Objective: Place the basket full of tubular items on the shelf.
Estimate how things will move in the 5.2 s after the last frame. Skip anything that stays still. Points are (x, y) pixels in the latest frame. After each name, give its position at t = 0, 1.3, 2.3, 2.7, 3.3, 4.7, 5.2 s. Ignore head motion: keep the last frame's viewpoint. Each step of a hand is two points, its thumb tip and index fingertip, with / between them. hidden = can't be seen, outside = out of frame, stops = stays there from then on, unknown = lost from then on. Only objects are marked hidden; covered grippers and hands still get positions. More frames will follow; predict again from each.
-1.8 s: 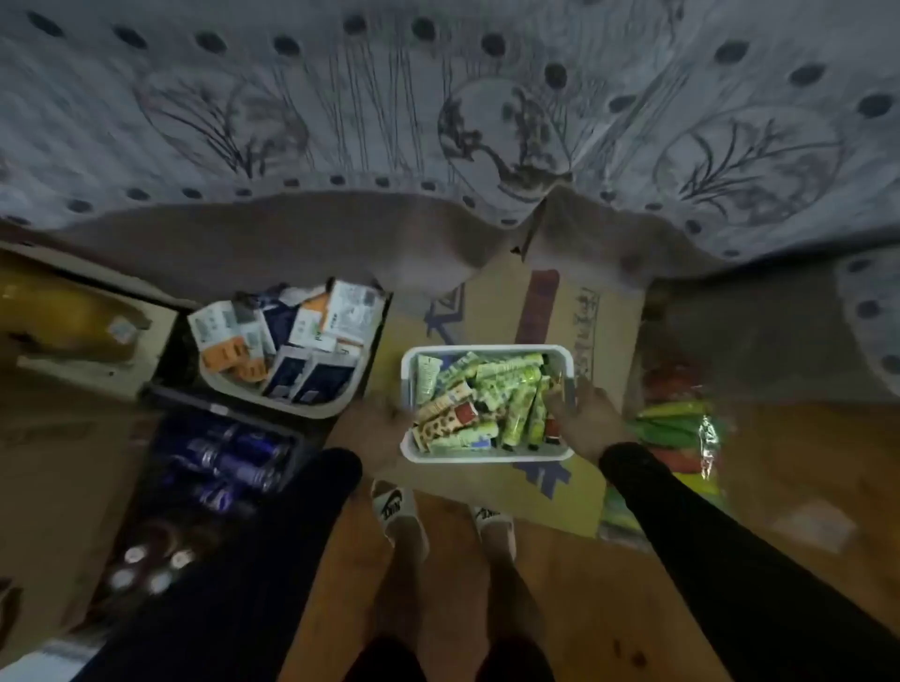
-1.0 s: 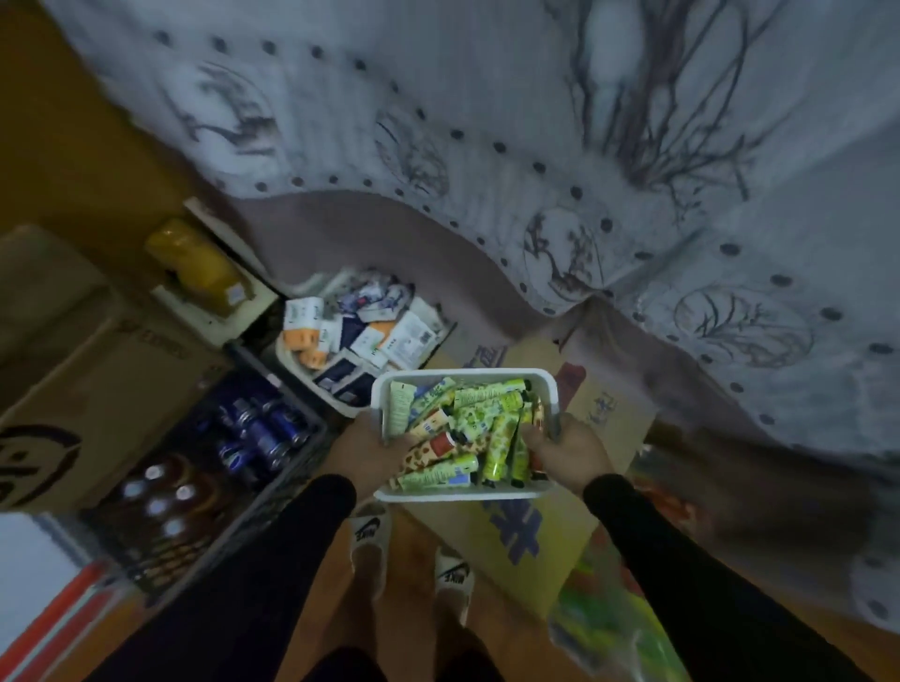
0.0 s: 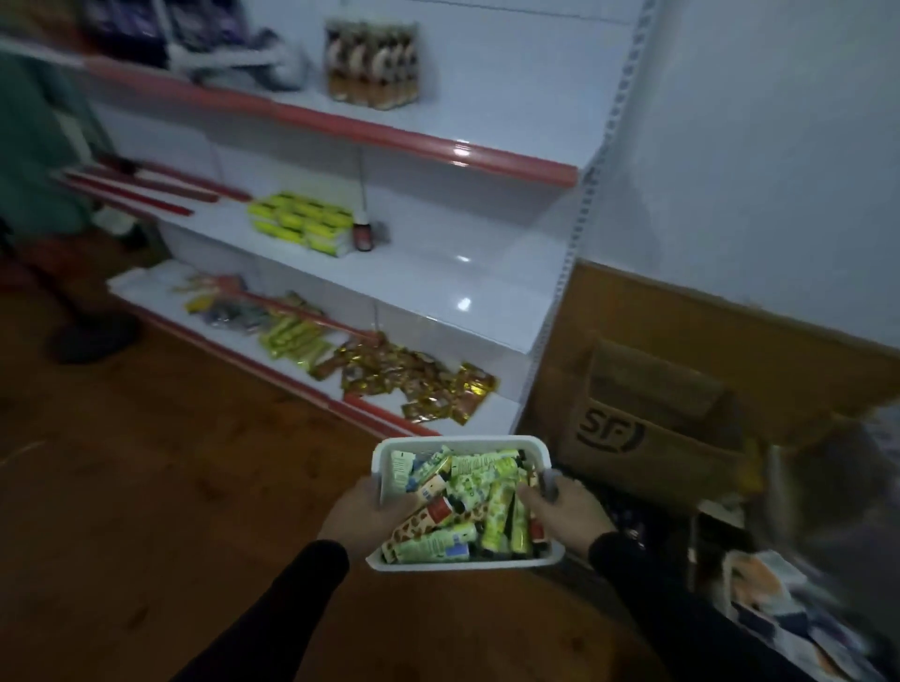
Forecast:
white perforated plastic basket: (464, 503) outside outside outside outside outside outside
left hand: (423, 494)/(421, 493) outside outside outside outside outside outside
right hand: (518, 480)/(533, 515) outside outside outside outside outside outside

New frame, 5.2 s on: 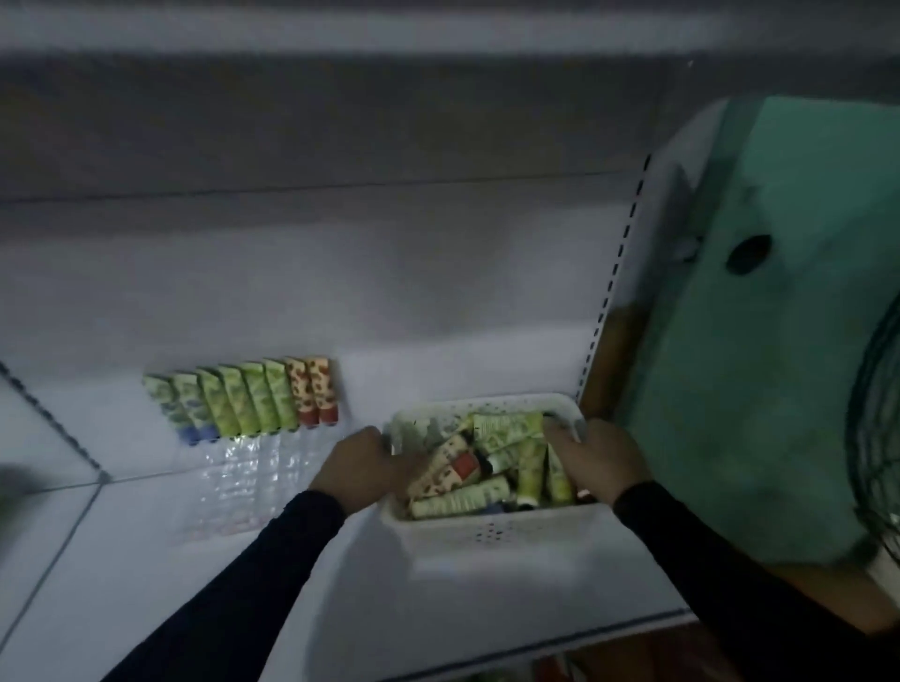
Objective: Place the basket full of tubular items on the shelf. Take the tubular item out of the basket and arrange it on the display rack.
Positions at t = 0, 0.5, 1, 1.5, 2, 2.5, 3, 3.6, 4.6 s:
white perforated plastic basket: (488, 475) (502, 499) (513, 482) (513, 476) (509, 463) stops
green leaf-patterned tube: (512, 427) (512, 427) (512, 427) (512, 427) (512, 427) (525, 428) (534, 398) (487, 397) (232, 427)
red and cream patterned tube: (453, 474) (453, 474) (453, 474) (453, 474) (459, 472) (466, 470) (472, 468) (387, 418) (95, 491)
red and cream patterned tube: (442, 457) (442, 457) (442, 457) (442, 457) (450, 451) (459, 445) (467, 439) (369, 423) (69, 502)
left hand: (427, 446)/(388, 466) (438, 457)/(411, 482) (452, 429)/(434, 432) (462, 434)/(442, 441) (497, 452)/(469, 452) (508, 449)/(481, 426) (499, 411)/(477, 414) (402, 350)/(403, 353) (139, 449)/(128, 447)
right hand: (546, 414)/(582, 460) (560, 417)/(579, 449) (583, 412)/(590, 460) (584, 405)/(588, 450) (554, 411)/(577, 417) (532, 427)/(523, 397) (531, 400)/(544, 388) (483, 361)/(488, 371) (251, 390)/(283, 406)

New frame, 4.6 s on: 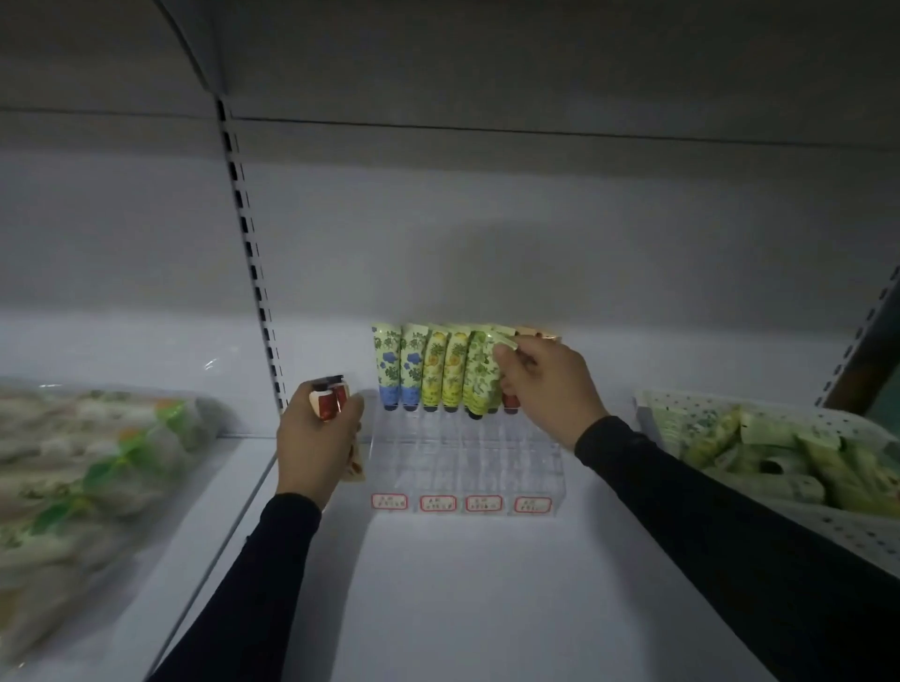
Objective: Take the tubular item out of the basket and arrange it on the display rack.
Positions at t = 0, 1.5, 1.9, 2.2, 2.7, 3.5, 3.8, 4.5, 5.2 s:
red and cream patterned tube: (345, 415) (358, 422) (359, 423) (359, 423) (359, 422) (359, 422) (355, 422) (441, 438) (547, 380)
red and cream patterned tube: (328, 418) (342, 428) (343, 428) (343, 429) (343, 428) (343, 428) (338, 427) (405, 461) (382, 441)
left hand: (356, 396)/(348, 391) (376, 410)/(366, 391) (377, 410)/(367, 393) (377, 410)/(367, 395) (376, 411)/(368, 395) (377, 411)/(366, 395) (376, 409)/(363, 395) (430, 397)/(434, 401) (409, 415)/(410, 427)
right hand: (497, 341)/(508, 373) (490, 335)/(491, 358) (485, 346)/(491, 371) (483, 346)/(495, 374) (477, 339)/(492, 368) (481, 339)/(495, 373) (477, 340)/(491, 369) (454, 472)/(451, 458) (570, 352)/(561, 352)

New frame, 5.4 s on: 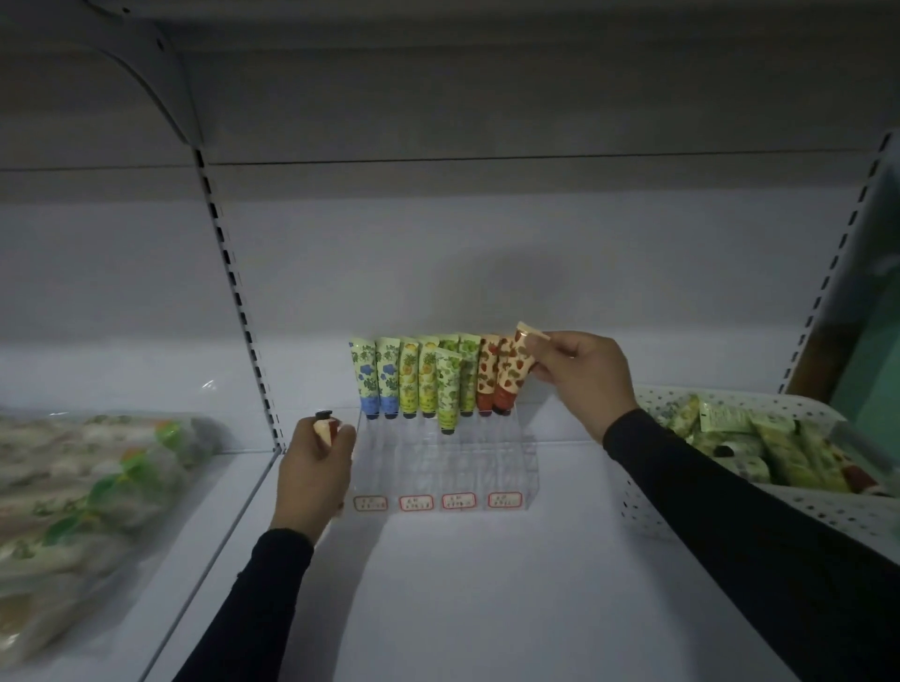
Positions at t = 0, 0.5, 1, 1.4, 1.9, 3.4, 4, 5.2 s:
red and cream patterned tube: (515, 368) (506, 378) (508, 388) (504, 380) (488, 389) stops
red and cream patterned tube: (326, 440) (349, 450) (348, 451) (348, 452) (348, 451) (347, 450) (452, 442) (521, 381)
left hand: (346, 426)/(344, 429) (362, 436)/(361, 441) (362, 436)/(362, 446) (362, 436)/(361, 443) (361, 437)/(361, 447) (361, 435)/(359, 442) (431, 402)/(432, 416) (445, 477)/(402, 439)
right hand: (526, 336)/(522, 349) (515, 344)/(510, 353) (512, 353)/(512, 359) (513, 341)/(507, 349) (492, 353)/(492, 361) (486, 355)/(492, 371) (476, 413)/(471, 435) (529, 350)/(524, 353)

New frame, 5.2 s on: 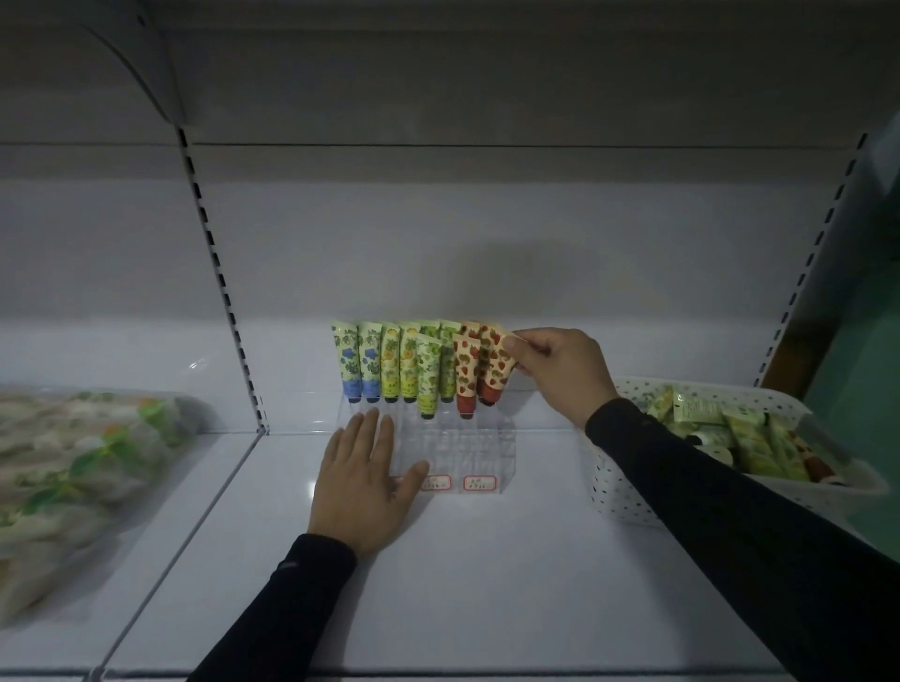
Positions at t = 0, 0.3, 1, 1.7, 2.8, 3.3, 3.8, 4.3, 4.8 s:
left hand: (422, 459)/(383, 423) (422, 459)/(384, 418) (423, 458)/(384, 424) (421, 459)/(383, 430) (648, 421)/(622, 389) (728, 435)/(677, 403) (742, 462)/(678, 396) (698, 459)/(667, 422) (701, 447)/(658, 413)
right hand: (507, 337)/(502, 340) (499, 345)/(509, 366) (494, 337)/(493, 341) (490, 339)/(492, 349) (720, 396)/(713, 387) (721, 428)/(728, 418) (718, 426)/(722, 391) (724, 425)/(721, 400) (726, 438)/(721, 398)

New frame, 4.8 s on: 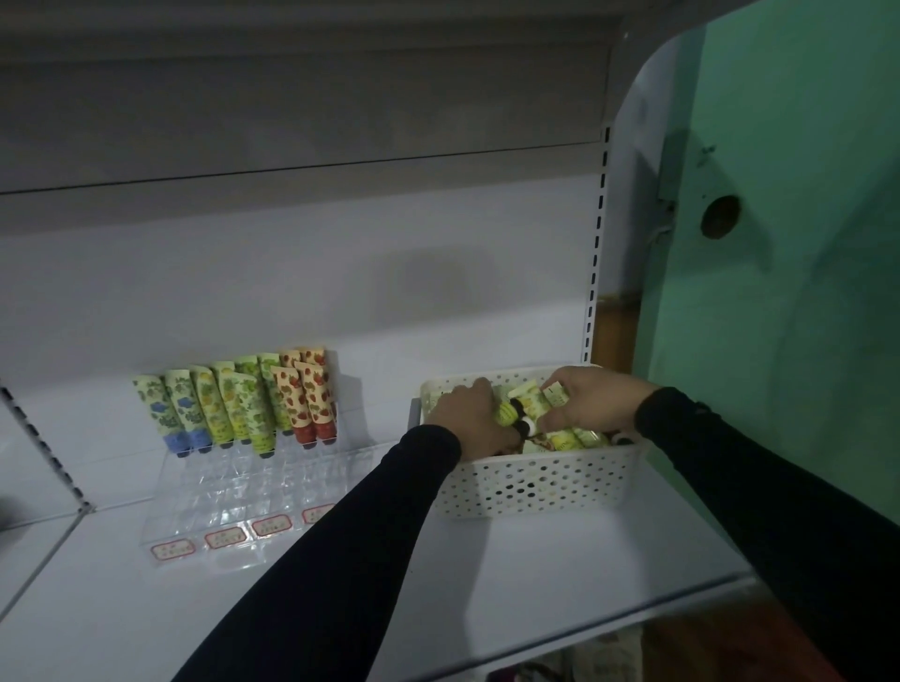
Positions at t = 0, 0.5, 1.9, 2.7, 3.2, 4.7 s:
bunch of green tubes: (503, 412) (494, 362) (145, 501) (138, 498) (140, 498) (146, 496)
yellow-green patterned tube: (534, 401) (551, 369) (349, 437) (311, 418) (306, 432) (316, 417)
left hand: (522, 431)/(490, 406) (510, 356)/(495, 355) (172, 475)/(161, 476) (162, 479)/(143, 485) (164, 479)/(144, 482) (171, 478)/(156, 476)
right hand: (533, 421)/(538, 381) (541, 359)/(558, 329) (317, 396)/(324, 397) (314, 378)/(314, 381) (307, 394)/(313, 406) (313, 379)/(339, 406)

